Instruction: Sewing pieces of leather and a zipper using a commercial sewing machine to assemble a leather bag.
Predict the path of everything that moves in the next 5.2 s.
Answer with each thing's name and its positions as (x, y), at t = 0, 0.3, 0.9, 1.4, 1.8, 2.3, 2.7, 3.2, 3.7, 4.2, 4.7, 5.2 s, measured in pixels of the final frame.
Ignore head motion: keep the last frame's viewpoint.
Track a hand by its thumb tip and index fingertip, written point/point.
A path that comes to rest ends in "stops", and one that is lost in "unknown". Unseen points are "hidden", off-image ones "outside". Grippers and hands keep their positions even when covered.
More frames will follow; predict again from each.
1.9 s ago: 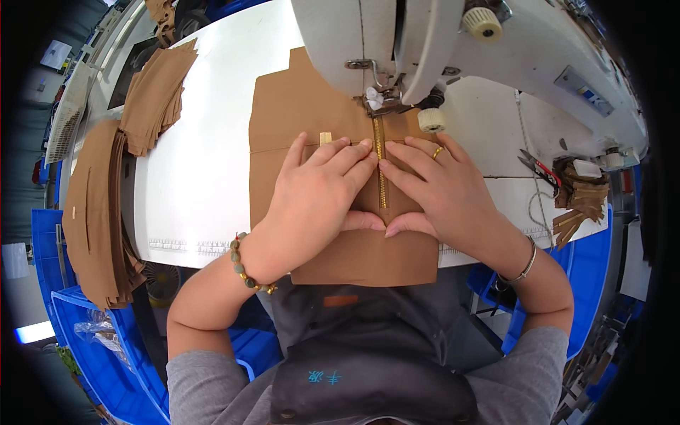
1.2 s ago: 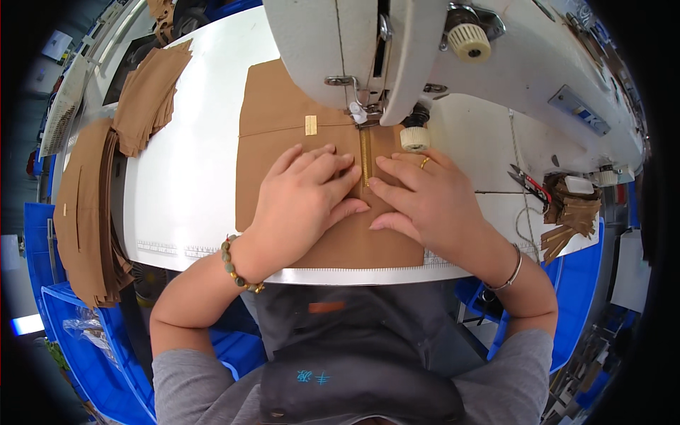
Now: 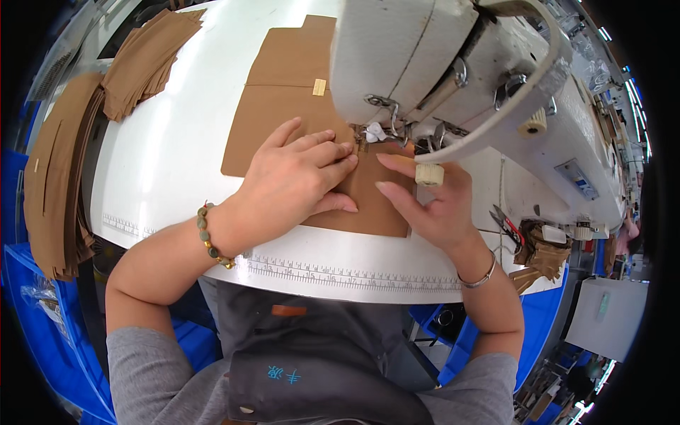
brown leather panel with gold zipper: (329, 122) (328, 123) (326, 115) (327, 113) (327, 112) (325, 114) (324, 115) (325, 115) (326, 116) (399, 173) (402, 172) (416, 164)
sewing machine handwheel: hidden hidden hidden hidden hidden (628, 217) (630, 214) (631, 211) (622, 217) (625, 209) (615, 222) (615, 218)
left hand: (348, 209)/(351, 161) (348, 210)/(352, 159) (348, 197)/(353, 152) (348, 190)/(351, 148) (353, 198)/(353, 152) (353, 197)/(357, 150) (352, 197)/(357, 151) (355, 196)/(358, 150) (393, 201)/(390, 178) (289, 181)/(328, 180) (310, 191)/(333, 175) (366, 182)/(393, 158)
right hand: (379, 200)/(382, 152) (361, 209)/(368, 164) (364, 195)/(370, 149) (368, 190)/(370, 146) (425, 216)/(436, 192) (612, 224)/(607, 220) (628, 220)/(624, 215) (628, 214)/(622, 213) (608, 225)/(610, 214) (622, 221)/(618, 214) (602, 233)/(593, 231) (602, 231)/(596, 221)

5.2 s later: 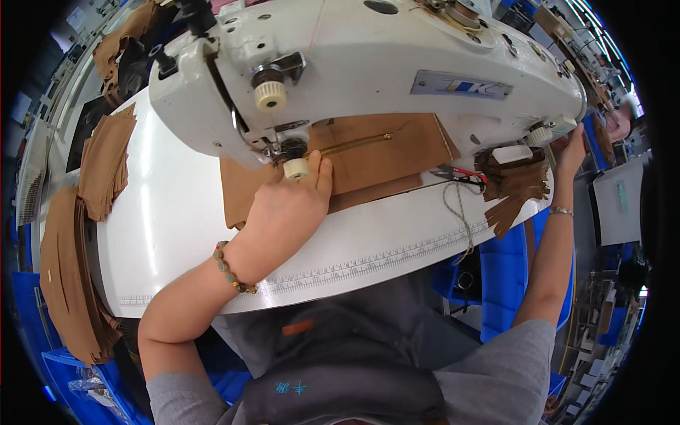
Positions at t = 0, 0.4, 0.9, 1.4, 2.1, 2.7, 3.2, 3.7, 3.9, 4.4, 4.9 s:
brown leather panel with gold zipper: (340, 157) (335, 161) (337, 159) (355, 169) (348, 170) (313, 172) (307, 170) (316, 157) (318, 151) (315, 154) (311, 158)
left hand: (303, 193)/(318, 162) (304, 188)/(316, 159) (301, 180)/(315, 148) (301, 205)/(329, 167) (296, 212)/(318, 183) (258, 214)/(276, 179) (250, 220)/(261, 189) (248, 177)/(240, 146) (275, 146)/(269, 112) (271, 140)/(270, 119) (249, 129)/(249, 118)
right hand: (576, 124)/(566, 118) (582, 117)/(570, 111) (584, 96)/(580, 102) (337, 213)/(342, 195) (357, 178)/(365, 162) (335, 221)/(324, 197) (327, 199)/(310, 181) (334, 188)/(313, 170) (335, 182)/(314, 166) (335, 181)/(310, 168) (333, 195)/(312, 177)

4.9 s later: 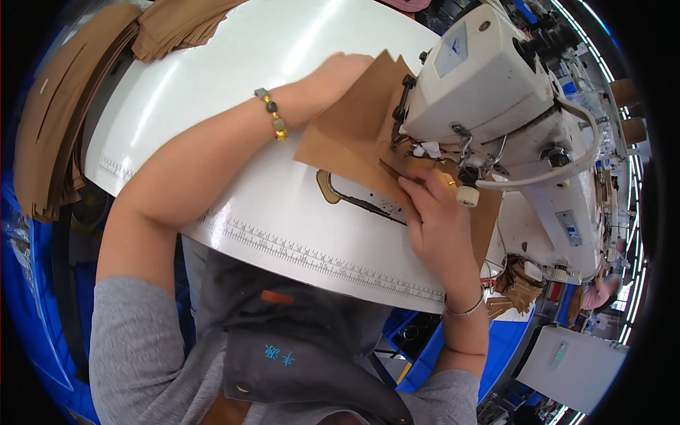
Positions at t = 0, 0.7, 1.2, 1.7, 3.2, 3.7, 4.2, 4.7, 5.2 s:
brown leather panel with gold zipper: (409, 165) (411, 163) (412, 171) (413, 168) (413, 167) (423, 178) (419, 182) stops
sewing machine handwheel: hidden hidden hidden hidden (601, 278) (587, 270) (598, 275) hidden hidden
left hand: (370, 94)/(372, 83) (352, 154)/(360, 147) (358, 203)/(380, 159) (367, 191)/(387, 161) (373, 192)/(389, 164) (364, 184)/(384, 158) (357, 184)/(377, 156) stops
right hand: (408, 209)/(403, 182) (409, 192)/(413, 165) (385, 251)/(416, 182) (549, 270)/(559, 242) (584, 275)/(585, 266) (572, 275)/(570, 266) (477, 254)/(489, 238) (414, 216)/(432, 189) (381, 203)/(399, 172)

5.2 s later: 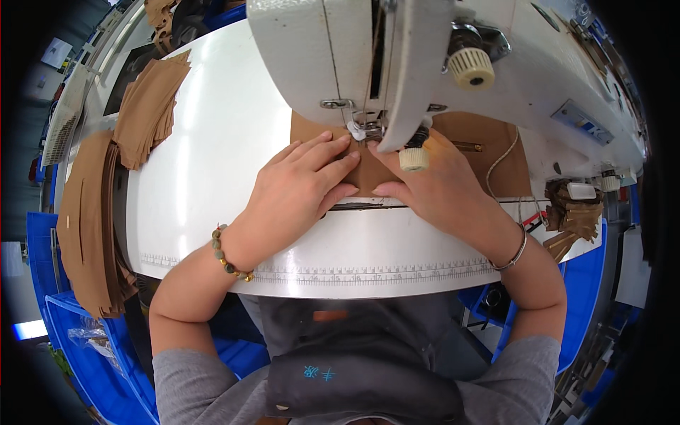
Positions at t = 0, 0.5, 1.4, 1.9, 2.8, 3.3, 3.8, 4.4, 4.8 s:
brown leather panel with gold zipper: (402, 152) (401, 150) (407, 147) (421, 202) (404, 215) (404, 214) (405, 220) (393, 218) (395, 216)
beige twisted cord: (491, 172) (491, 172) (491, 172) (491, 172) (445, 174) (442, 250) (507, 190) stops
left hand: (347, 189)/(354, 156) (350, 186)/(353, 154) (350, 177)/(354, 147) (332, 158)/(328, 126) (347, 204)/(348, 162) (347, 198)/(346, 158) (345, 193)/(342, 156) (351, 225)/(349, 166) (350, 227)/(353, 168)
right hand: (380, 194)/(382, 155) (381, 190)/(384, 152) (383, 186)/(393, 157) (387, 211)/(385, 181) (368, 266)/(384, 220) (369, 369)/(399, 338) (407, 243)/(411, 201) (374, 243)/(371, 170) (376, 243)/(368, 170)

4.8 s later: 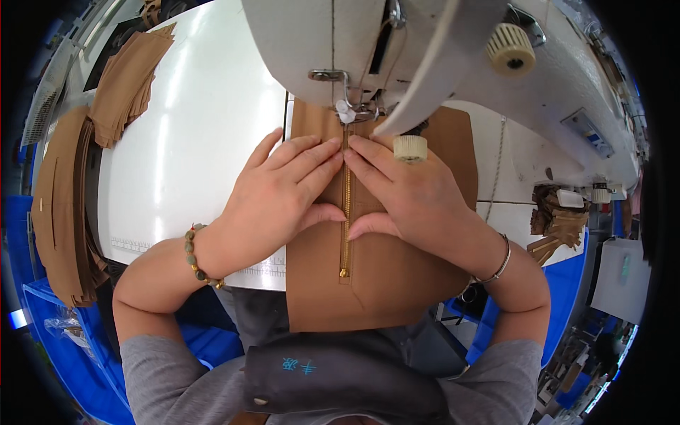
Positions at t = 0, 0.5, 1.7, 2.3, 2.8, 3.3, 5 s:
brown leather panel with gold zipper: (377, 207) (375, 203) (374, 197) (376, 199) (377, 210) (373, 199) (396, 180)
left hand: (329, 216)/(336, 154) (335, 216)/(339, 154) (336, 212)/(342, 143) (337, 203)/(342, 136) (326, 190)/(323, 139) (317, 271)/(322, 260) (346, 280)/(348, 261)
right hand: (356, 234)/(351, 157) (355, 227)/(364, 141) (355, 234)/(359, 141) (356, 233)/(362, 157) (357, 298)/(339, 271) (388, 290)/(358, 265) (439, 264)/(436, 244)

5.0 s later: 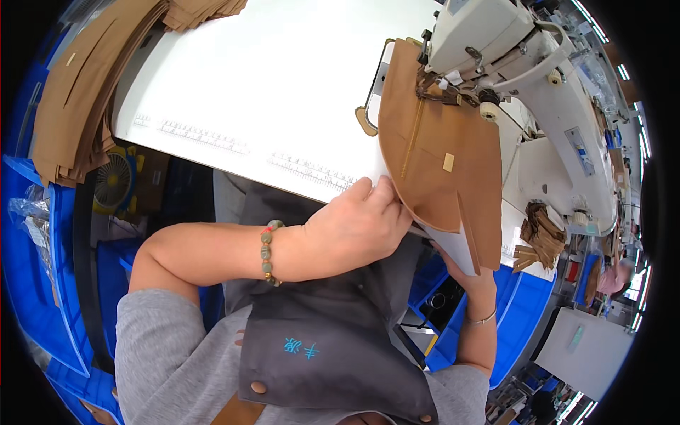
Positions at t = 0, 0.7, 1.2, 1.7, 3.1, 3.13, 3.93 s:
brown leather panel with gold zipper: (436, 154) (432, 159) (421, 176) (418, 172) (422, 164) (422, 162) (427, 143)
left hand: (379, 221)/(388, 202) (356, 221)/(373, 210) (346, 245)/(376, 222) (324, 171)/(347, 156) (374, 200)/(403, 138) (375, 196)/(404, 134) (393, 158)/(411, 100)
right hand: (442, 243)/(446, 222) (459, 170)/(458, 150) (405, 219)/(412, 187) (369, 248)/(381, 206) (388, 213)/(412, 149) (389, 209)/(413, 145) (398, 168)/(419, 119)

